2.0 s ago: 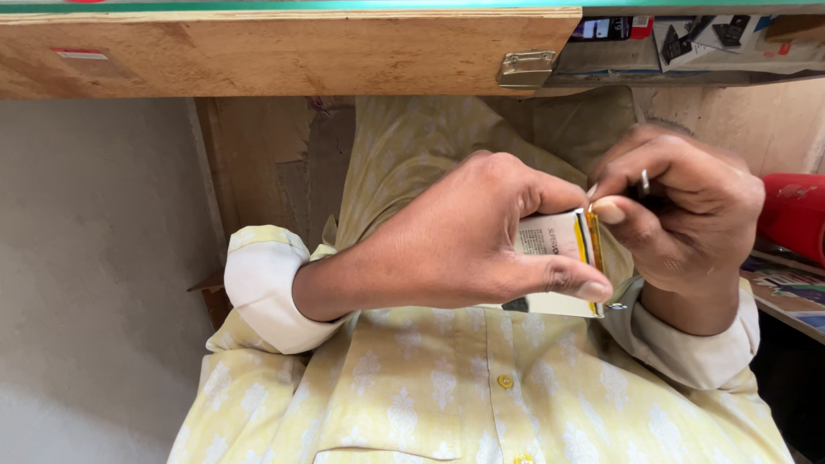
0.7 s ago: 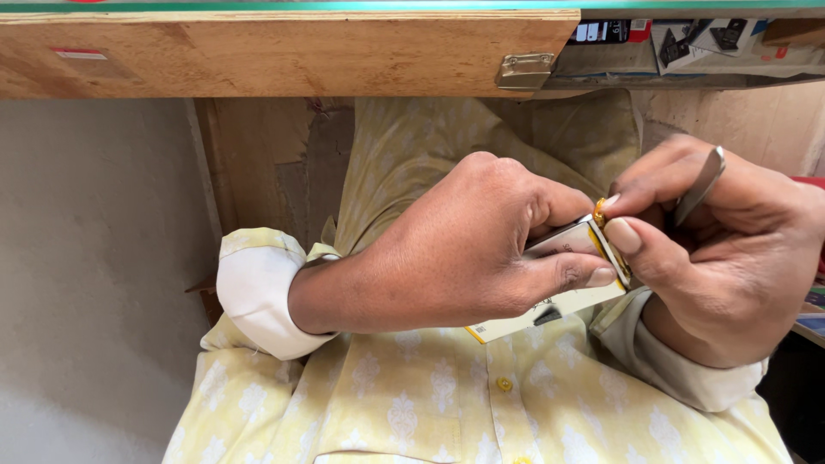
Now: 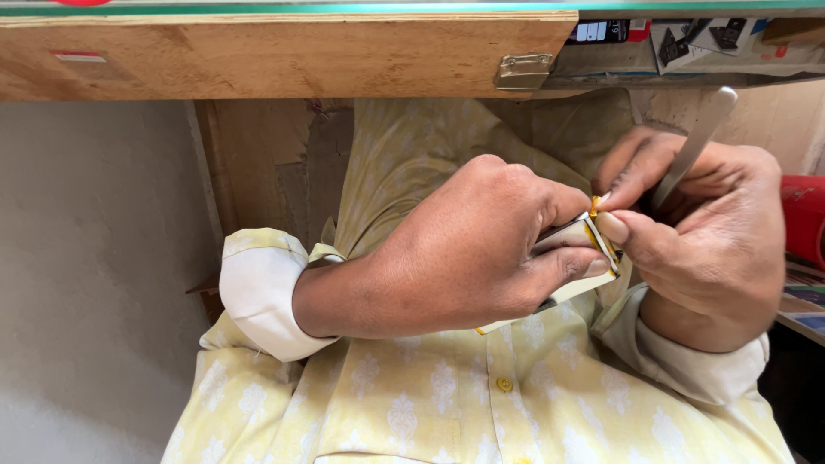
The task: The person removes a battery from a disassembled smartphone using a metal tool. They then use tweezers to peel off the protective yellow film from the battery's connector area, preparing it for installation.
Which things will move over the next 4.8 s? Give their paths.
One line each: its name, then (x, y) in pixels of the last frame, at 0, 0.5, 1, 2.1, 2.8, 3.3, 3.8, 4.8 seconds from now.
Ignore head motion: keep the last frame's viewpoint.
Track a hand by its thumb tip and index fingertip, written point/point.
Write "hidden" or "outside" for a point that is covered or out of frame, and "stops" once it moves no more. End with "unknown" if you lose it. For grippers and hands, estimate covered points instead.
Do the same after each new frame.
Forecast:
white phone battery with yellow edges: (541, 271) (542, 278) (539, 265) (541, 268) (536, 268) (541, 282) (481, 160) (494, 71)
metal tweezers: (681, 165) (697, 175) (670, 161) (669, 167) (670, 171) (733, 152) (810, 129) (817, 67)
yellow protective film strip: (596, 209) (602, 214) (589, 210) (590, 213) (591, 211) (620, 229) (614, 58) outside
left hand: (598, 264)/(589, 239) (603, 269)/(588, 250) (595, 266)/(578, 242) (593, 267)/(581, 244) (589, 264)/(577, 241) (617, 287)/(602, 270) (597, 145)/(565, 141) outside/(574, 7)
right hand: (601, 222)/(611, 206) (619, 228)/(620, 209) (604, 232)/(607, 212) (600, 234)/(608, 216) (605, 230)/(612, 215) outside/(768, 243) outside/(801, 128) (717, 33)/outside

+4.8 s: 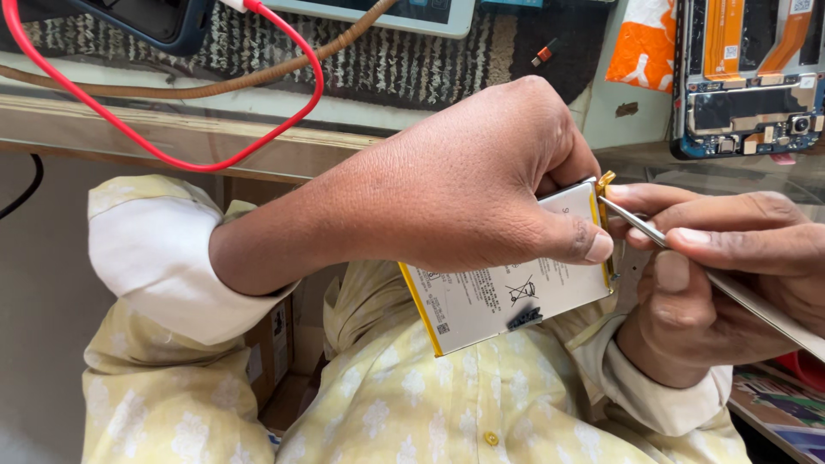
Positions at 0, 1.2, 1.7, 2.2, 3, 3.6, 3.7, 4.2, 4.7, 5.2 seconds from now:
white phone battery with yellow edges: (508, 267) (506, 274) (506, 274) (505, 275) (506, 277) (508, 278) (509, 279) (506, 277) (504, 280) (499, 288)
metal tweezers: (722, 280) (713, 305) (698, 305) (695, 306) (680, 301) (695, 312) (689, 312) (670, 308) (668, 322) (786, 316)
yellow protective film strip: (605, 187) (608, 203) (603, 199) (605, 200) (600, 197) (599, 200) (599, 199) (600, 199) (606, 207) (605, 228)
left hand: (591, 249)/(561, 233) (589, 261)/(574, 237) (590, 258)/(579, 236) (583, 260)/(569, 238) (583, 257)/(567, 236) (589, 261)/(570, 228) (585, 259)/(568, 230) (576, 255)/(559, 232) (585, 269)/(570, 252) (571, 271)/(528, 253)
right hand: (659, 241)/(671, 199) (661, 263)/(711, 237) (634, 280)/(646, 247) (632, 260)/(661, 238) (610, 274)/(661, 244) (616, 299)/(653, 255) (605, 289)/(650, 251) (618, 248)/(650, 248) (607, 258)/(642, 255) (728, 274)/(769, 250)

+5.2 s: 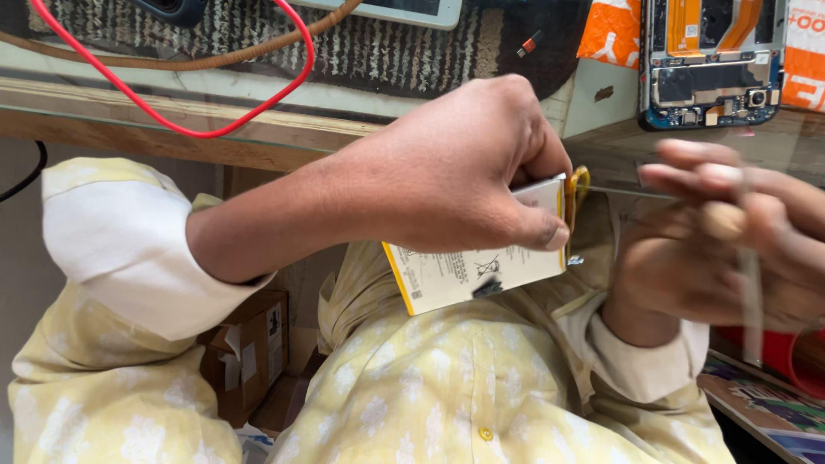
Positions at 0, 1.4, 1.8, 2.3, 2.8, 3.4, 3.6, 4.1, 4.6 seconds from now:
white phone battery with yellow edges: (478, 245) (483, 245) (482, 248) (483, 250) (485, 251) (498, 260) (510, 287) (507, 306) (510, 321)
metal tweezers: (749, 264) (598, 245) (640, 227) (603, 253) (611, 252) (715, 240) (684, 227) (601, 252) (593, 235)
yellow protective film strip: (577, 183) hidden (578, 184) (571, 200) (579, 201) (591, 203) (579, 230) (559, 251) (565, 256)
left hand: (545, 226)/(506, 211) (553, 240)/(553, 214) (556, 248)/(548, 219) (551, 242)/(535, 219) (554, 249)/(550, 220) (577, 263)/(516, 241) (564, 286)/(540, 262) (553, 304)/(521, 289) (565, 311)/(532, 293)
right hand: (694, 227)/(733, 204) (616, 225)/(583, 166) (598, 200)/(601, 165) (633, 222)/(591, 179) (631, 216)/(588, 179) (616, 232)/(619, 217) (586, 244)/(599, 231) (572, 257)/(580, 261) (589, 265)/(596, 271)

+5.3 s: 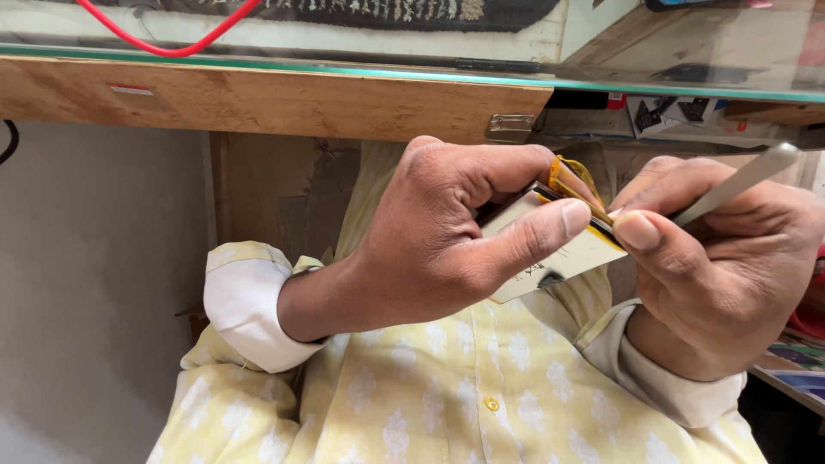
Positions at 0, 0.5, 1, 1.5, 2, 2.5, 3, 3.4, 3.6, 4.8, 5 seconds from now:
white phone battery with yellow edges: (536, 245) (526, 247) (527, 247) (531, 244) (534, 241) (490, 266) (499, 281) (514, 298) (515, 305) (498, 318) (494, 332)
metal tweezers: (715, 197) (677, 174) (687, 179) (702, 168) (691, 122) (595, 194) (579, 226) (586, 268) (584, 263) (660, 248) (643, 201)
yellow protective film strip: (570, 173) (565, 172) (566, 184) (575, 190) (578, 179) (506, 182) (501, 209) (513, 228) (534, 262) (543, 266) (545, 229)
left hand: (581, 214)/(568, 211) (560, 213)/(555, 203) (554, 218)/(565, 200) (566, 230)/(568, 209) (575, 211)/(569, 214) (469, 172)/(499, 202) (493, 229)/(510, 235) (510, 249)/(521, 259) (509, 249)/(522, 257) (520, 310)/(529, 298) (543, 346)/(540, 327)
right hand: (632, 216)/(633, 220) (639, 205)/(618, 206) (628, 223)/(615, 219) (612, 210)/(607, 203) (650, 191)/(624, 175) (532, 222)/(530, 199) (531, 254)/(537, 239) (548, 283)/(552, 255) (551, 295)/(551, 271) (554, 255)/(556, 241) (559, 219)/(563, 213)

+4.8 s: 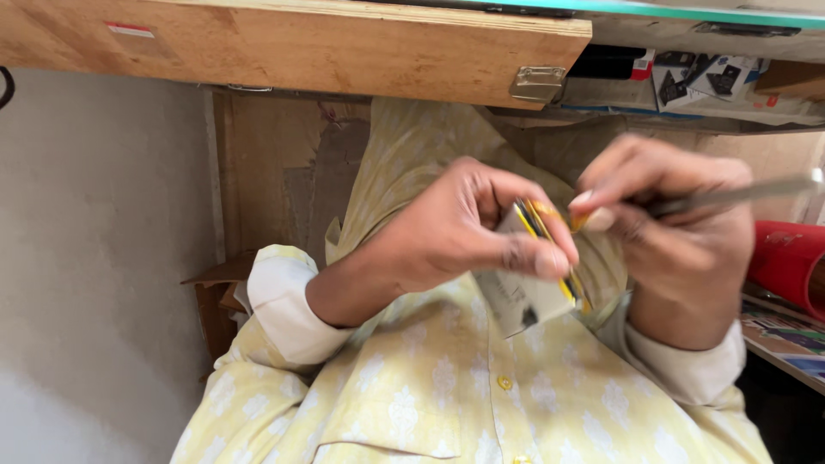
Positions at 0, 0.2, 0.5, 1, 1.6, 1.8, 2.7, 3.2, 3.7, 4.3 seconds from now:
white phone battery with yellow edges: (528, 273) (520, 291) (525, 226) (511, 218) (500, 236) (488, 210) (501, 181) (504, 190) (509, 219) (545, 217)
metal tweezers: (715, 197) (702, 143) (677, 182) (662, 223) (668, 260) (741, 283) (598, 239) (543, 237) (553, 253) (708, 224)
yellow protective film strip: (577, 220) (583, 179) (569, 200) (556, 210) hidden hidden hidden hidden hidden hidden
left hand: (556, 263)/(562, 254) (575, 304)/(569, 287) (573, 230)/(561, 210) (556, 210)/(553, 195) (549, 226)/(544, 217) (523, 181)/(517, 176) (539, 185)/(532, 151) (524, 181)/(535, 140) (540, 216)/(559, 150) (537, 203)/(558, 154)
right hand: (592, 207)/(593, 193) (600, 167)/(605, 160) (586, 184)/(600, 180) (590, 211)/(602, 216) (628, 220)/(613, 232) (647, 245)/(652, 253) (553, 174)/(560, 167) (527, 159)/(536, 161) (533, 176)/(557, 174) (640, 196)/(637, 168)

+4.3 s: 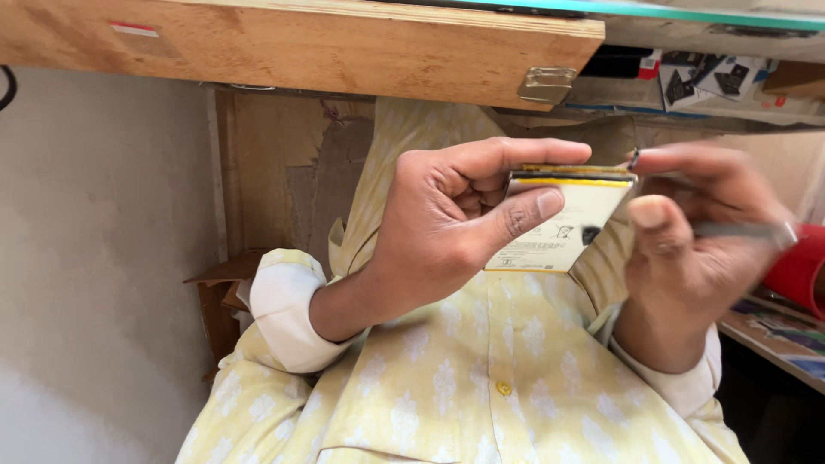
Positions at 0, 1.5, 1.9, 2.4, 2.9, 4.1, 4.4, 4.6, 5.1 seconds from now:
white phone battery with yellow edges: (558, 222) (577, 201) (589, 204) (591, 189) (582, 194) (592, 196) (596, 197) (598, 196) (611, 203)
metal tweezers: (722, 231) (757, 155) (762, 148) (793, 170) (785, 194) (635, 303) (632, 302) (631, 299) (636, 315)
left hand: (550, 208)/(572, 158) (590, 159)/(584, 159) (600, 154)/(590, 167) (609, 145)/(592, 152) (602, 147)/(587, 147) (618, 170)/(603, 163) (625, 173)/(616, 162) (628, 176)/(619, 166) (640, 188)/(632, 177)
right hand: (654, 202)/(650, 173) (685, 180)/(653, 174) (731, 169)/(673, 187) (727, 167)/(701, 168) (698, 171)/(703, 170) (645, 201)/(670, 210) (646, 202)/(683, 210) (652, 192)/(684, 203) (657, 216)/(700, 213)

